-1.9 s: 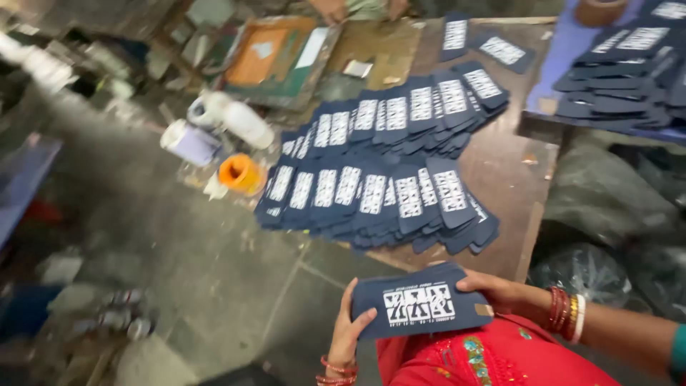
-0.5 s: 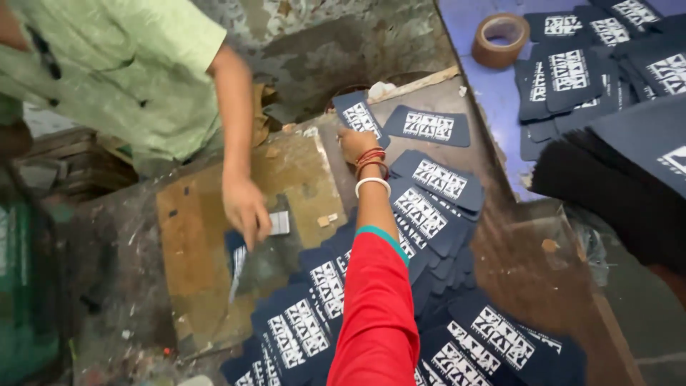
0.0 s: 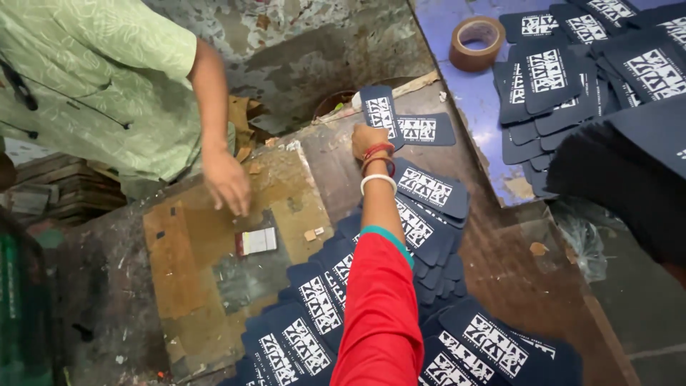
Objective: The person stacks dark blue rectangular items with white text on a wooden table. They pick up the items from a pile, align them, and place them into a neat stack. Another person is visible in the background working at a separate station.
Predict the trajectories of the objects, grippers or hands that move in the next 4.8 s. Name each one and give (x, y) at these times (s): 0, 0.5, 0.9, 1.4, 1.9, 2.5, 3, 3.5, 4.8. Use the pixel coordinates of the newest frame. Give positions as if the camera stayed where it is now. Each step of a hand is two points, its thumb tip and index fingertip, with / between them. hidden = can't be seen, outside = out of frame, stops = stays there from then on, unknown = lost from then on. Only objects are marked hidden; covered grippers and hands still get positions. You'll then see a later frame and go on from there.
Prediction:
stack of navy printed cards: hidden (630, 153) (378, 106) (346, 166) stops
single navy printed card: (381, 116) (322, 172) outside outside outside hidden hidden hidden hidden
single navy printed card: (421, 130) (365, 183) (390, 371) outside hidden hidden hidden hidden hidden
stack of navy printed cards: hidden hidden hidden hidden (537, 342) (504, 338) (537, 346) (476, 371) (536, 379)
left hand: (382, 129)/(365, 131) (340, 192)/(324, 175) outside/(334, 373) outside outside outside outside outside (488, 384)/(431, 354)

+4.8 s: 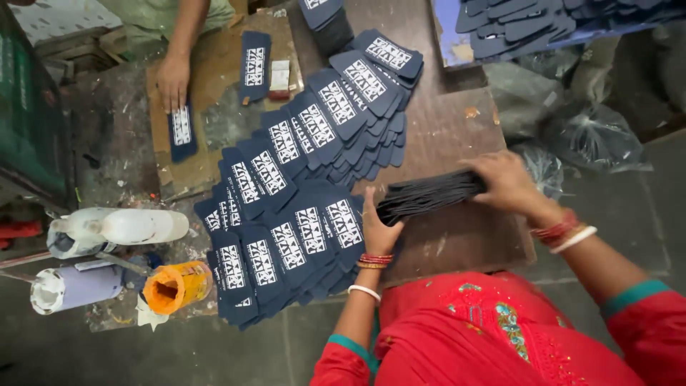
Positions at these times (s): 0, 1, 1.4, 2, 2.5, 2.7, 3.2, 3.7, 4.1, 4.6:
stack of navy printed cards: (431, 195) (452, 181) (469, 190) outside (391, 11) stops
stack of navy printed cards: hidden hidden hidden hidden (397, 81) (400, 96) (443, 152) (452, 149) (421, 153) (399, 162)
left hand: (407, 216)/(368, 185) (432, 207)/(410, 177) (420, 198)/(407, 177) (435, 201)/(420, 184) (393, 149)/(387, 144) (353, 125)/(336, 111) (377, 164)/(361, 143) (376, 167)/(361, 146) (365, 184)/(359, 168) (372, 191)/(371, 170)
right hand: (475, 197)/(463, 158) (478, 198)/(472, 157) (503, 197)/(498, 179) (418, 3)/outside (396, 77)/(416, 79) (398, 98)/(419, 89) (435, 160)/(442, 159) (468, 158)/(477, 147) (425, 163)/(437, 146) (397, 163)/(409, 162)

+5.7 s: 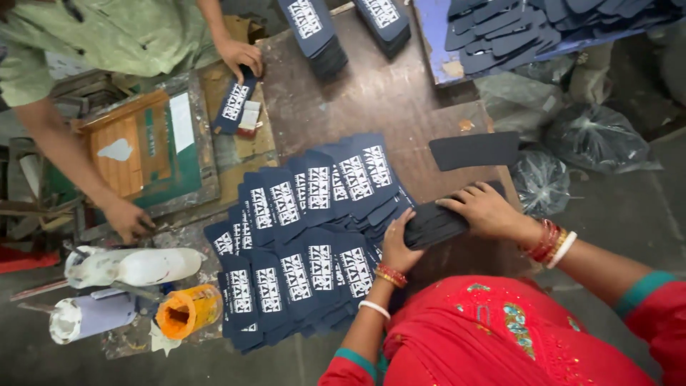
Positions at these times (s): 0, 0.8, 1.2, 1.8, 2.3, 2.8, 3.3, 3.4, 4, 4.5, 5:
stack of navy printed cards: (437, 223) (455, 213) (461, 214) (483, 164) outside outside (358, 33) stops
single navy card with plain back: (474, 150) (474, 150) (474, 150) (474, 150) (474, 150) (474, 150) (464, 165) (447, 150) hidden hidden hidden
stack of navy printed cards: hidden hidden hidden hidden hidden hidden hidden hidden (380, 180) (397, 170) (411, 205)
left hand: (426, 245)/(407, 208) (436, 233)/(407, 198) (443, 242)/(408, 200) (418, 220)/(411, 209) (444, 263)/(444, 260) (444, 262)/(444, 261) (442, 259)/(441, 256) (439, 257)/(439, 253) (354, 219)/(345, 198) (364, 213)/(338, 191) (412, 213)/(384, 185)
right hand: (471, 224)/(446, 199) (475, 224)/(479, 174) (474, 240)/(481, 181) (518, 189)/(507, 181) outside (404, 22)/(408, 30) (470, 167)/(471, 143) (451, 159)/(455, 140) (387, 176)/(400, 176) (432, 170)/(433, 148) (452, 197)/(434, 172)

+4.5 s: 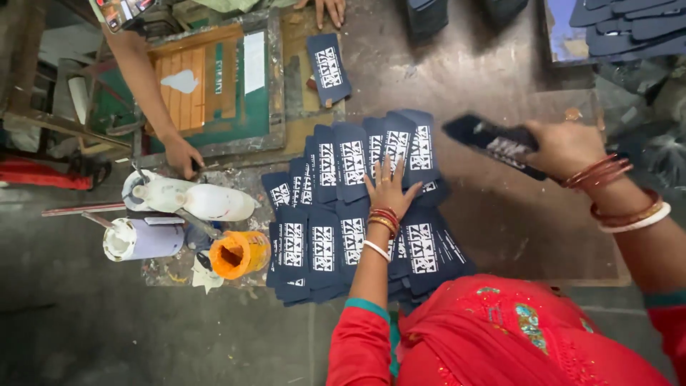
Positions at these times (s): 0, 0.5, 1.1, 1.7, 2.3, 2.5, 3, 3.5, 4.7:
stack of navy printed cards: (496, 145) (504, 184) (529, 179) (577, 173) outside outside outside stops
stack of navy printed cards: hidden hidden hidden hidden hidden hidden (420, 158) (405, 155) (505, 185)
left hand: (423, 185)/(401, 157) (474, 197)/(453, 161) (483, 196)/(466, 176) (470, 197)/(451, 181) (476, 211)/(470, 199) (478, 213)/(470, 199) (384, 204)/(376, 192) (386, 212)/(377, 197) (482, 195)/(465, 166)
right hand: (516, 156)/(522, 134) (524, 191)/(514, 160) (530, 202)/(531, 171) (564, 184)/(549, 169) outside outside (436, 155)/(433, 162) (410, 169)/(414, 158) (522, 211)/(540, 157)

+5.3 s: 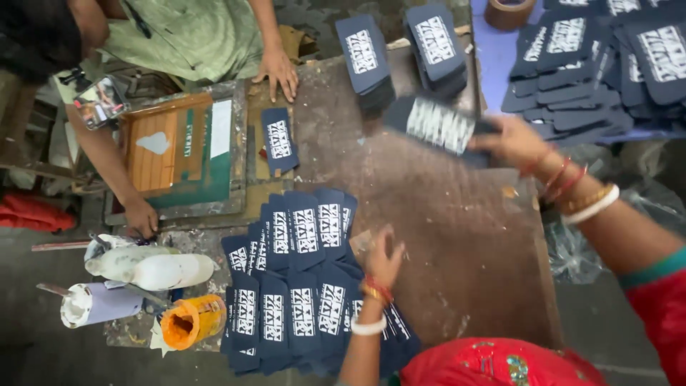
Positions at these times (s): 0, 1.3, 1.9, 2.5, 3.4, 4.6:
stack of navy printed cards: (439, 129) hidden hidden hidden hidden (429, 183)
stack of navy printed cards: hidden (385, 319) (454, 257) (383, 305) (434, 273) (436, 259)
left hand: (403, 247)/(389, 231) (348, 324)/(329, 306) (371, 313)/(345, 300) (319, 320)/(304, 322) (332, 317)/(290, 316) (414, 269)/(379, 230)
right hand: (471, 145)/(467, 130) (378, 315)/(386, 308) (461, 268)/(474, 243) (382, 306)/(392, 273) (451, 295)/(459, 252) (464, 276)/(465, 233)

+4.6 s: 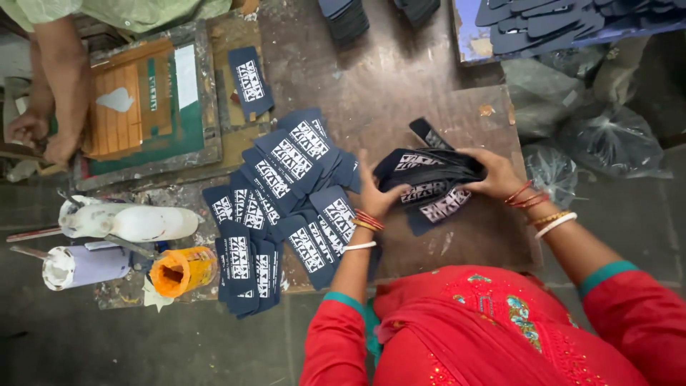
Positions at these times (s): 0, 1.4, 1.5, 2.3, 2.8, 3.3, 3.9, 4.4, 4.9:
stack of navy printed cards: (344, 17) (344, 17) (344, 17) (344, 17) (344, 17) (344, 17) outside (337, 9) (337, 9)
stack of navy printed cards: (431, 177) (440, 187) (437, 188) (442, 178) (446, 172) (464, 150) (453, 137) (400, 25) outside
left hand: (409, 187)/(373, 152) (449, 202)/(426, 150) (444, 220)/(429, 159) (428, 201)/(387, 159) (418, 181)/(408, 149) (406, 53)/(402, 41) outside (319, 105)/(319, 90) (284, 225)/(274, 222)
right hand: (459, 193)/(459, 150) (457, 215)/(450, 200) (450, 199)/(439, 172) (461, 200)/(477, 139) (477, 195)/(476, 162) (487, 179)/(483, 174) (478, 165)/(478, 164) (414, 54)/(416, 65) (366, 118)/(380, 124)

